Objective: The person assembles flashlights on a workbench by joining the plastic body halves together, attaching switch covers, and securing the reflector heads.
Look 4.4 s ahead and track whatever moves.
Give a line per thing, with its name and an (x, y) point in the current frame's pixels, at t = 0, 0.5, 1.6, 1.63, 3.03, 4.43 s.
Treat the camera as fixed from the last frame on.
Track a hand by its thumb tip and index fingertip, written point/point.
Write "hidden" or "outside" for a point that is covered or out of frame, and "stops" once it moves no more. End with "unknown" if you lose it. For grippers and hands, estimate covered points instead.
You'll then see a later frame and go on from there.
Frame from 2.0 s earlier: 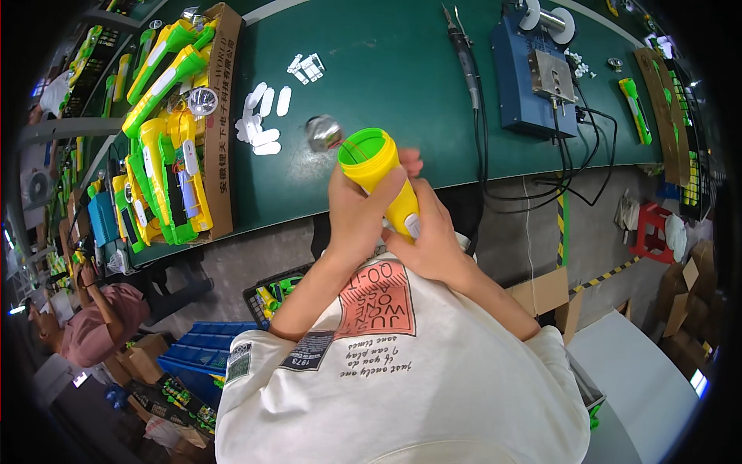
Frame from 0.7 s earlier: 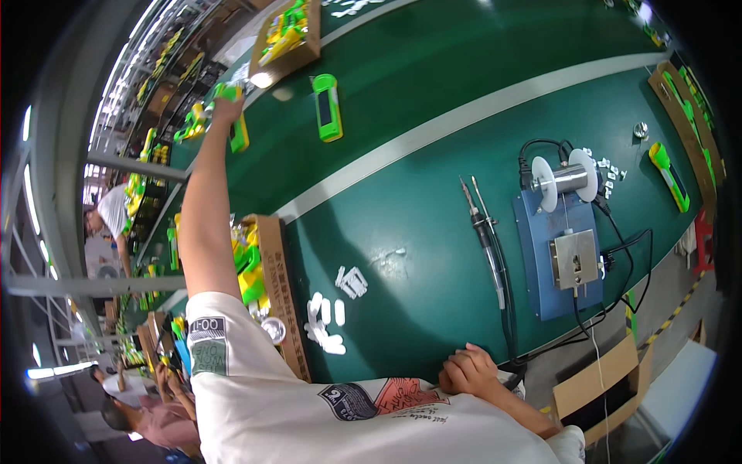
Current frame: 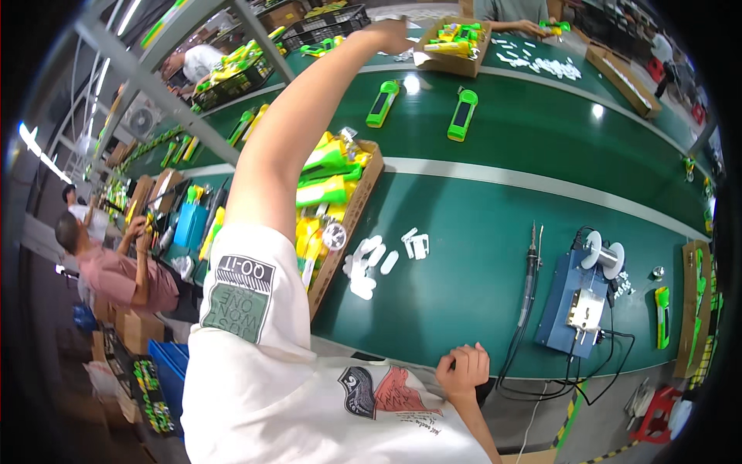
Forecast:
left hand: (419, 49)/(406, 22) (462, 361)/(472, 334) (466, 419)/(473, 413) (466, 419)/(473, 413) (450, 409)/(467, 402) (474, 442)/(487, 431)
right hand: (458, 354)/(455, 353) (447, 371)/(449, 368) (540, 345)/(546, 335) (539, 341)/(544, 331) (535, 364)/(539, 364) (551, 377)/(563, 379)

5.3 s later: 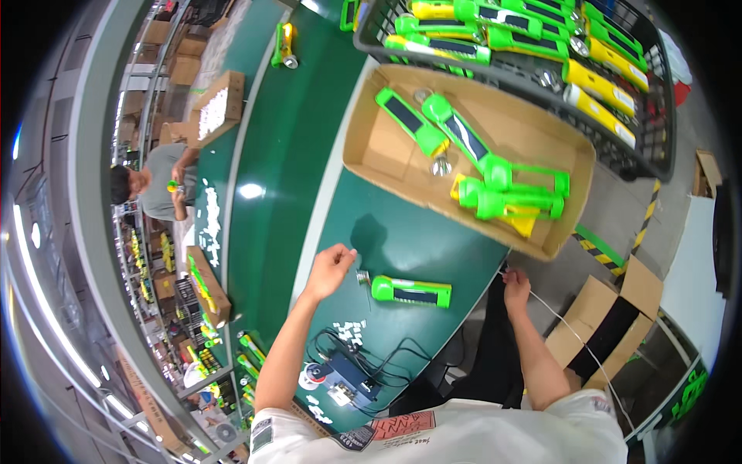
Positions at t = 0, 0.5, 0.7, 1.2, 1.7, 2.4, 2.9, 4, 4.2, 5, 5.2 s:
yellow-green flashlight: (284, 44) (284, 44) (284, 44) (283, 49) (282, 139) (302, 431) (375, 445) (359, 422) (356, 419) (362, 418) (362, 419)
left hand: (352, 252)/(348, 264) (255, 79)/(243, 86) (279, 43)/(260, 52) (287, 58)/(278, 66) (301, 118)/(297, 121) (313, 422)/(301, 407) (368, 443)/(367, 435) (324, 413)/(321, 411) (329, 415)/(326, 412) (344, 410)/(341, 410) (345, 410)/(341, 409)
right hand: (506, 277)/(505, 274) (503, 259)/(507, 262) (511, 259)/(514, 261) (506, 249)/(508, 250) (524, 239)/(509, 231) (512, 311)/(515, 284) (375, 451)/(372, 439) (359, 432)/(355, 416) (356, 428)/(352, 412) (361, 426)/(358, 414) (361, 427)/(359, 415)

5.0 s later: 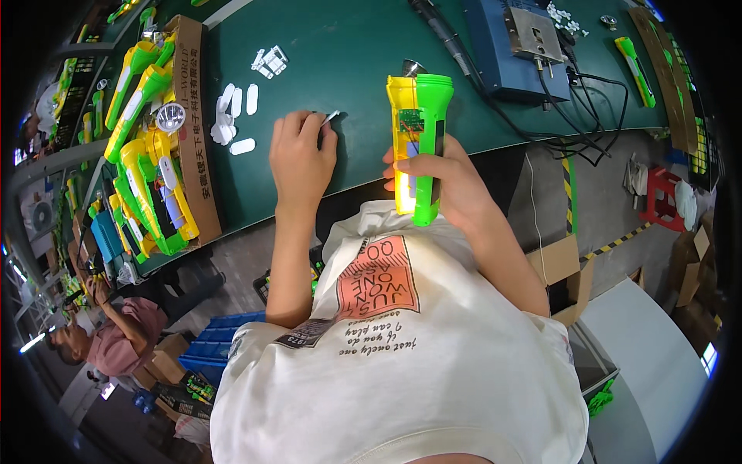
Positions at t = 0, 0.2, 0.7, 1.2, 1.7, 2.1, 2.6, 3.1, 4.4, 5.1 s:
yellow-green flashlight: (417, 145) (416, 148) (415, 149) (416, 150) (413, 150) (412, 155) (410, 156) (409, 157) (412, 162) (412, 171)
white oval plastic cover: (330, 117) (332, 118) (349, 118) (341, 125) (338, 125) (383, 138) (377, 141) (375, 149) (388, 157) (391, 167)
left hand: (327, 125)/(322, 118) (325, 126)/(323, 117) (349, 128)/(346, 123) (337, 121)/(337, 108) (343, 130)/(332, 114) (388, 148)/(383, 122) (371, 137)/(366, 118) (367, 142)/(361, 131) (392, 145)/(395, 130) (393, 164)/(406, 151)
right hand: (402, 165)/(394, 138) (400, 168)/(392, 141) (396, 169)/(397, 148) (399, 169)/(394, 150) (394, 171)/(394, 151) (398, 175)/(386, 147) (395, 179)/(392, 151) (394, 179)/(393, 153) (405, 199)/(387, 165) (431, 209)/(387, 170)

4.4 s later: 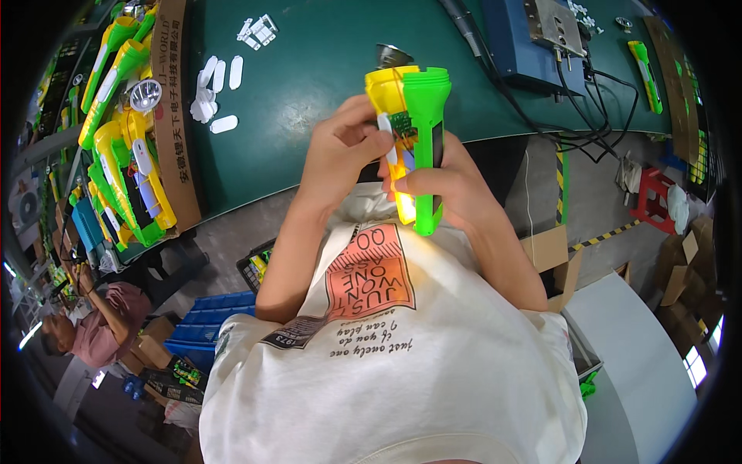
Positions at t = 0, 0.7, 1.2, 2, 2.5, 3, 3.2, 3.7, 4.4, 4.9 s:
yellow-green flashlight: (414, 145) (415, 156) (414, 158) (397, 139) (389, 145) (385, 152) (383, 153) (383, 162) (385, 132) (422, 113)
white oval plastic cover: (387, 138) (391, 150) (404, 155) hidden hidden hidden hidden hidden (400, 108) hidden
left hand: (393, 125)/(396, 109) (395, 147)/(409, 132) (406, 153)/(410, 126) (409, 147)/(405, 142) (417, 157)/(394, 118) (418, 164)/(397, 119) (409, 164)/(390, 118) (400, 175)/(396, 115) (348, 78)/(363, 84) (247, 63)/(239, 62)
right hand: (405, 186)/(386, 146) (435, 200)/(386, 153) (409, 197)/(388, 168) (389, 182)/(403, 142) (381, 193)/(389, 146) (378, 194)/(386, 149) (374, 200)/(387, 155) (373, 197)/(386, 145) (402, 176)/(361, 145) (437, 180)/(396, 121)

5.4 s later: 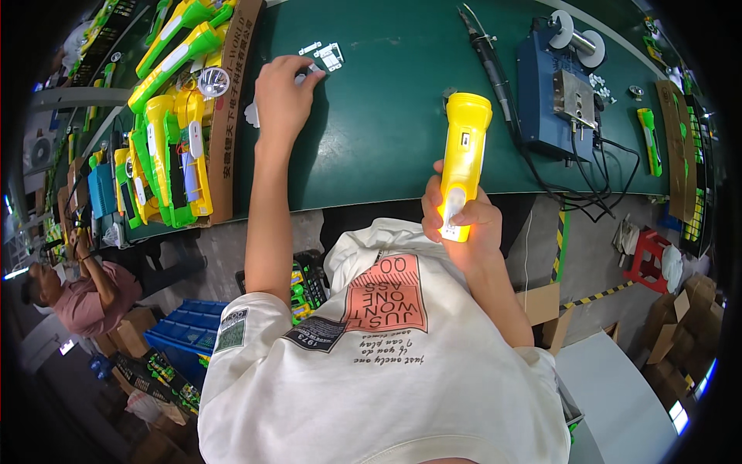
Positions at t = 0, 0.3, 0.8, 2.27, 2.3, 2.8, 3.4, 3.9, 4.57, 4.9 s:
yellow-green flashlight: (463, 165) (465, 163) (524, 196) (580, 241) (580, 240) (579, 229) (517, 194) (480, 179) (475, 183) (475, 188)
white oval plastic cover: hidden hidden (536, 204) (586, 249) (586, 248) (591, 241) (537, 196) (502, 171) (497, 173) (497, 179)
small white switch button: hidden hidden hidden hidden hidden hidden hidden (408, 125) (431, 145) (443, 156)
left hand: (316, 75)/(310, 67) (280, 68)/(277, 58) (492, 25)/(491, 20) (622, 80)/(607, 68) (625, 71)/(608, 58) outside (386, 23)/(356, 40) (417, 80)/(413, 114) (442, 154)/(456, 141) (447, 163)/(455, 160)
right hand: (462, 220)/(437, 164) (464, 218)/(439, 163) (501, 266)/(502, 196) (555, 271)/(567, 223) (556, 272)/(566, 223) (546, 271)/(557, 211) (491, 254)/(486, 186) (471, 235)/(452, 179) (468, 240)/(444, 184) (468, 247)/(445, 188)

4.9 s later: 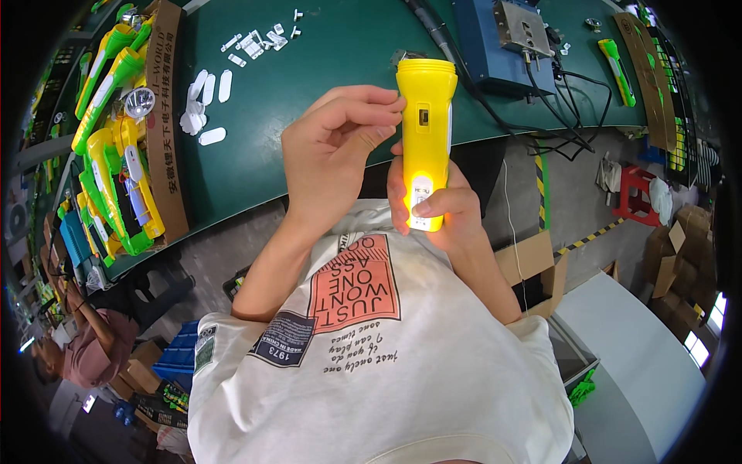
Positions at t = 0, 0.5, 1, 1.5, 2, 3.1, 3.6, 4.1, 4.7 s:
yellow-green flashlight: (425, 143) (425, 148) (423, 150) (413, 161) (410, 161) (407, 158) (409, 159) (407, 161) (373, 142)
white oval plastic cover: (449, 128) (446, 134) (444, 137) (437, 148) (437, 148) (428, 143) (431, 144) (429, 147) (347, 118)
small white switch button: (381, 116) (406, 132) (412, 133) (400, 142) (403, 142) (395, 133) (399, 133) (396, 136) (375, 113)
left hand: (384, 121)/(392, 116) (409, 143)/(413, 125) (405, 140)/(404, 123) (411, 146)/(409, 112) (403, 144)/(416, 131) (389, 123)/(419, 127) (394, 128)/(421, 127) (393, 132)/(417, 126) (371, 105)/(374, 100)
right hand: (429, 210)/(393, 150) (422, 218)/(394, 174) (419, 219)/(394, 163) (418, 239)/(389, 179) (420, 239)/(392, 209) (405, 225)/(385, 184) (407, 226)/(386, 186) (405, 229)/(382, 189) (390, 180)/(393, 149)

